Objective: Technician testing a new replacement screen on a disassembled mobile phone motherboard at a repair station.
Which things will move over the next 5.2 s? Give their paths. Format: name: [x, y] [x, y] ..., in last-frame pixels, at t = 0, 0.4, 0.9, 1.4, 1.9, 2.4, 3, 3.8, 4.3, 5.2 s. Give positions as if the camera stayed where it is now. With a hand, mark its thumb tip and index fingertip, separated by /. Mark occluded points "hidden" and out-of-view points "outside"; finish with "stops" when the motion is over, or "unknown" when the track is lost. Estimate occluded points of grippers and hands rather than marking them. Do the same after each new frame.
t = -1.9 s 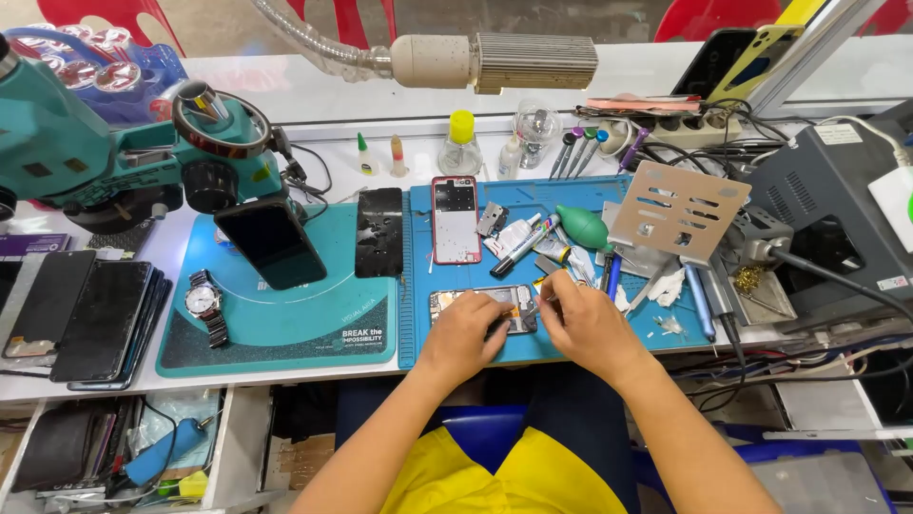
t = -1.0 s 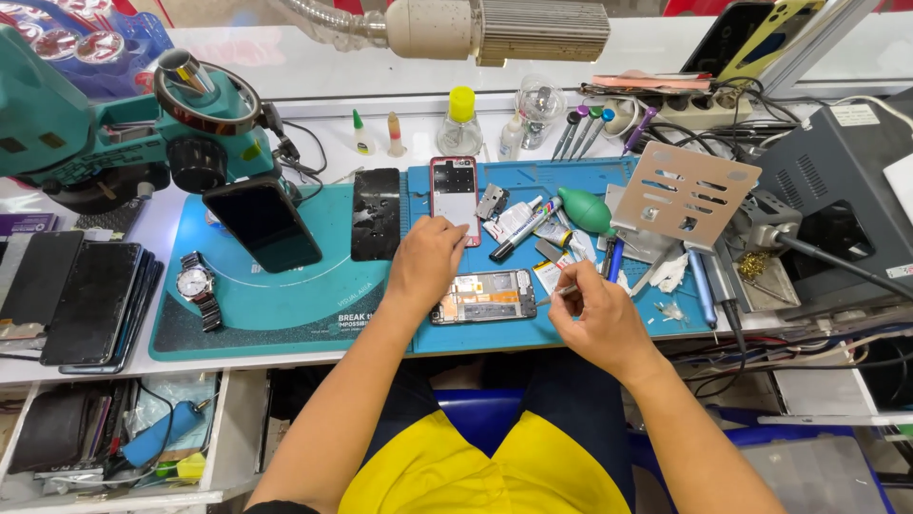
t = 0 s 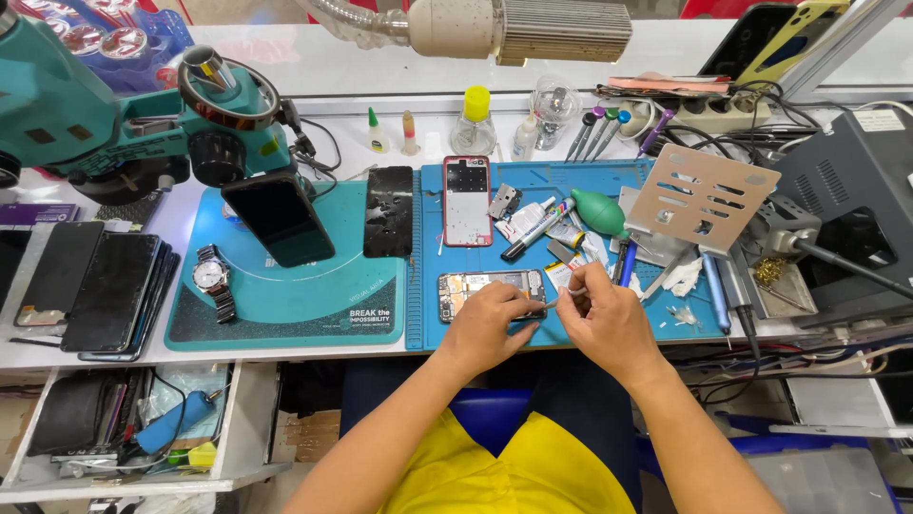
disassembled phone chassis: [492, 296] [493, 295] [491, 296] [493, 297] [495, 298] [497, 299] [499, 296] [501, 299] [495, 269] [527, 267]
silver screwdriver with red cap: [555, 303] [558, 303] [545, 314] [558, 307] [564, 306] [652, 299] [661, 269] stops
flat metal pry blade with red label: [569, 257] [569, 257] [569, 257] [569, 257] [569, 257] [569, 257] [569, 257] [569, 257] [613, 252] [619, 215]
left hand: [536, 324]/[540, 307] [536, 322]/[540, 312] [534, 318]/[535, 315] [534, 322]/[535, 308] [537, 320]/[538, 309] [472, 234]/[476, 228] [518, 318]/[505, 285] [529, 313]/[529, 266] [501, 249]/[500, 246] [542, 248]/[542, 210]
right hand: [561, 291]/[574, 294] [558, 294]/[569, 295] [548, 317]/[554, 307] [563, 317]/[558, 298] [558, 301]/[568, 297] [650, 269]/[649, 250] [617, 282]/[615, 271] [620, 276]/[620, 270] [605, 271]/[608, 244] [580, 239]/[599, 222]

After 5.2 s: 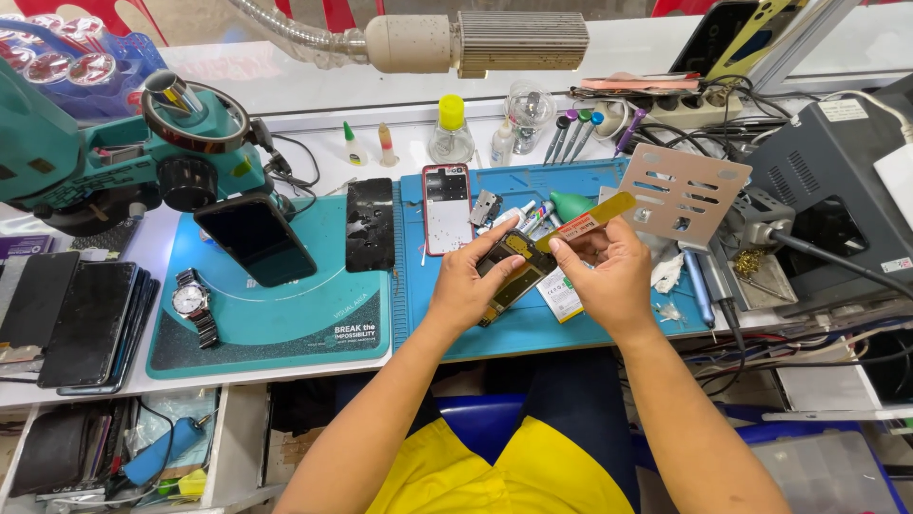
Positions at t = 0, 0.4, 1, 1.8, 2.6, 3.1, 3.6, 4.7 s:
disassembled phone chassis: [506, 274] [509, 273] [511, 274] [507, 278] [503, 280] [498, 259] [499, 286] [483, 323]
flat metal pry blade with red label: [582, 224] [583, 224] [583, 222] [563, 257] [561, 255] [598, 269] [588, 265] [588, 265]
left hand: [519, 255]/[517, 217] [523, 256]/[519, 213] [524, 259]/[523, 213] [531, 267]/[536, 235] [535, 315]/[527, 229] [519, 283]/[511, 221] [507, 321]/[520, 236] [470, 325]/[469, 320]
right hand: [556, 244]/[574, 226] [554, 242]/[571, 230] [549, 241]/[571, 229] [554, 270]/[552, 269] [548, 265]/[552, 270] [602, 284]/[605, 265] [508, 308]/[507, 298] [541, 311]/[537, 299]

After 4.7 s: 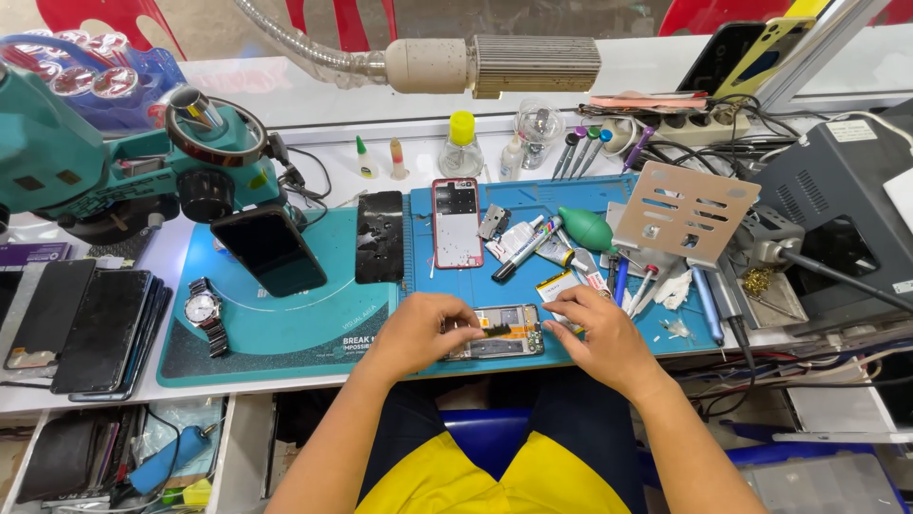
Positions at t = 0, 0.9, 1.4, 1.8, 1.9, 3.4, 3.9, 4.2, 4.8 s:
disassembled phone chassis: [491, 333] [492, 329] [499, 306] [525, 234] [502, 243] [504, 246] [513, 248] [501, 241] [479, 250]
left hand: [478, 334]/[477, 330] [501, 354]/[502, 294] [506, 331]/[510, 271] [497, 277]/[455, 231] [509, 281]/[483, 237] [528, 275]/[488, 234] [532, 281]/[500, 237] [521, 277]/[489, 235] [518, 279]/[447, 239]
right hand: [549, 322]/[545, 310] [558, 311]/[550, 302] [554, 294]/[538, 288] [574, 273]/[567, 280] [555, 283]/[547, 291] [549, 288]/[534, 286] [553, 291]/[541, 292] [552, 286]/[541, 283] [681, 255]/[615, 287]

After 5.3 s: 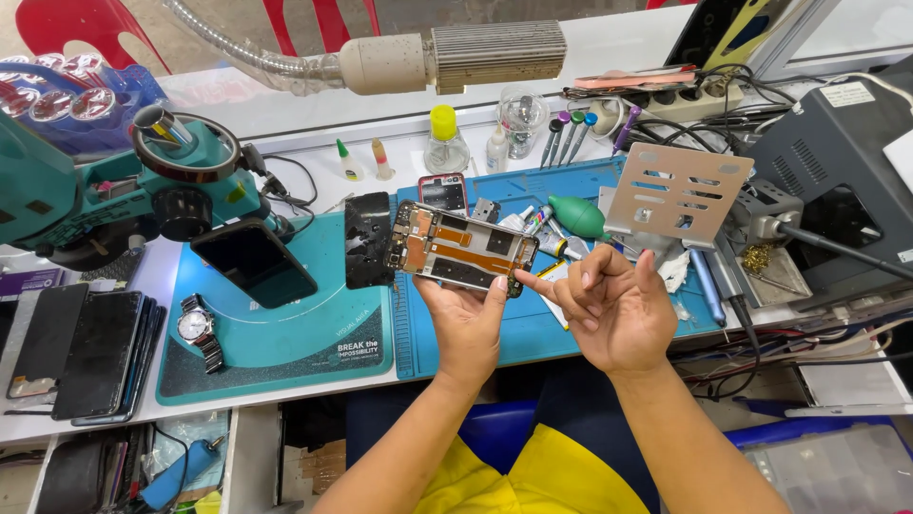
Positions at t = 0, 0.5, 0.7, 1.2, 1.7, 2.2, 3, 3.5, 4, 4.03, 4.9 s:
disassembled phone chassis: [462, 250] [467, 248] [460, 250] [442, 248] [477, 251] [484, 265] [478, 311] stops
blue-handled precision knife: [617, 264] [617, 264] [617, 264] [617, 264] [617, 264] [617, 264] [617, 264] [617, 264] [641, 271] [641, 273] [615, 290]
small needle-tip squeeze bottle: [496, 147] [496, 147] [496, 147] [496, 147] [496, 147] [496, 147] [496, 147] [496, 147] [496, 147] [496, 147] [576, 263]
left hand: [508, 277]/[436, 240] [513, 279]/[443, 241] [497, 269]/[435, 239] [475, 269]/[412, 235] [503, 274]/[464, 235] [510, 287]/[462, 244] [501, 345]/[452, 339] [520, 329]/[525, 283] [417, 196]/[403, 168] [428, 192]/[415, 164] [584, 263]/[566, 238]
right hand: [652, 251]/[593, 288] [659, 245]/[607, 282] [681, 245]/[631, 280] [687, 241]/[692, 234] [556, 285]/[542, 282] [539, 290]/[530, 296] [545, 312]/[532, 302] [625, 277]/[639, 276] [650, 274]/[648, 290] [649, 275]/[647, 294] [554, 286]/[579, 243]

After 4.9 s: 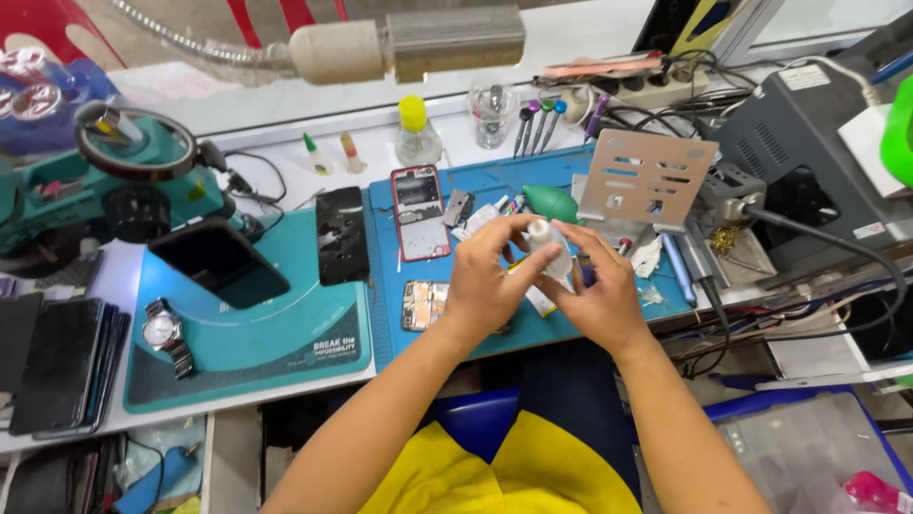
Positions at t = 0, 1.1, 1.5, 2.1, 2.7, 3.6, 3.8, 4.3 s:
blue-handled precision knife: [586, 274] [595, 347] [594, 347] [590, 350] [591, 350] [610, 347] [590, 328] [623, 313]
small needle-tip squeeze bottle: [549, 250] [574, 330] [572, 331] [572, 329] [571, 329] [591, 322] [564, 298] [451, 136]
left hand: [557, 249]/[538, 224] [501, 315]/[504, 301] [501, 315]/[506, 302] [501, 316]/[506, 303] [501, 317]/[505, 303] [503, 314]/[506, 282] [556, 318]/[542, 278] [463, 142]/[448, 117]
right hand: [529, 273]/[552, 229] [575, 350]/[577, 319] [577, 349]/[576, 321] [587, 345]/[576, 319] [587, 346]/[575, 320] [585, 341]/[594, 308] [549, 324]/[571, 288] [586, 310]/[597, 271]

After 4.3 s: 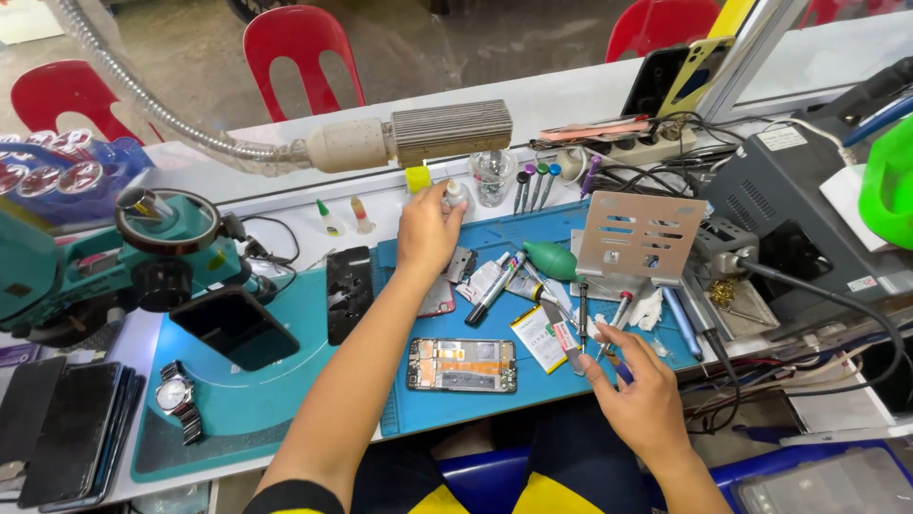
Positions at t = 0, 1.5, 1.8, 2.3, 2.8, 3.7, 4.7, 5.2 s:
blue-handled precision knife: [621, 370] [580, 363] [557, 355] [554, 352] [549, 347] [552, 350] [547, 340] [545, 344]
left hand: [463, 203]/[450, 181] [506, 370]/[504, 362] [502, 371]/[503, 365] [511, 369]/[508, 369] stops
right hand: [587, 364]/[597, 325] [551, 353]/[537, 355] [526, 353]/[533, 356] [522, 351]/[531, 356] stops

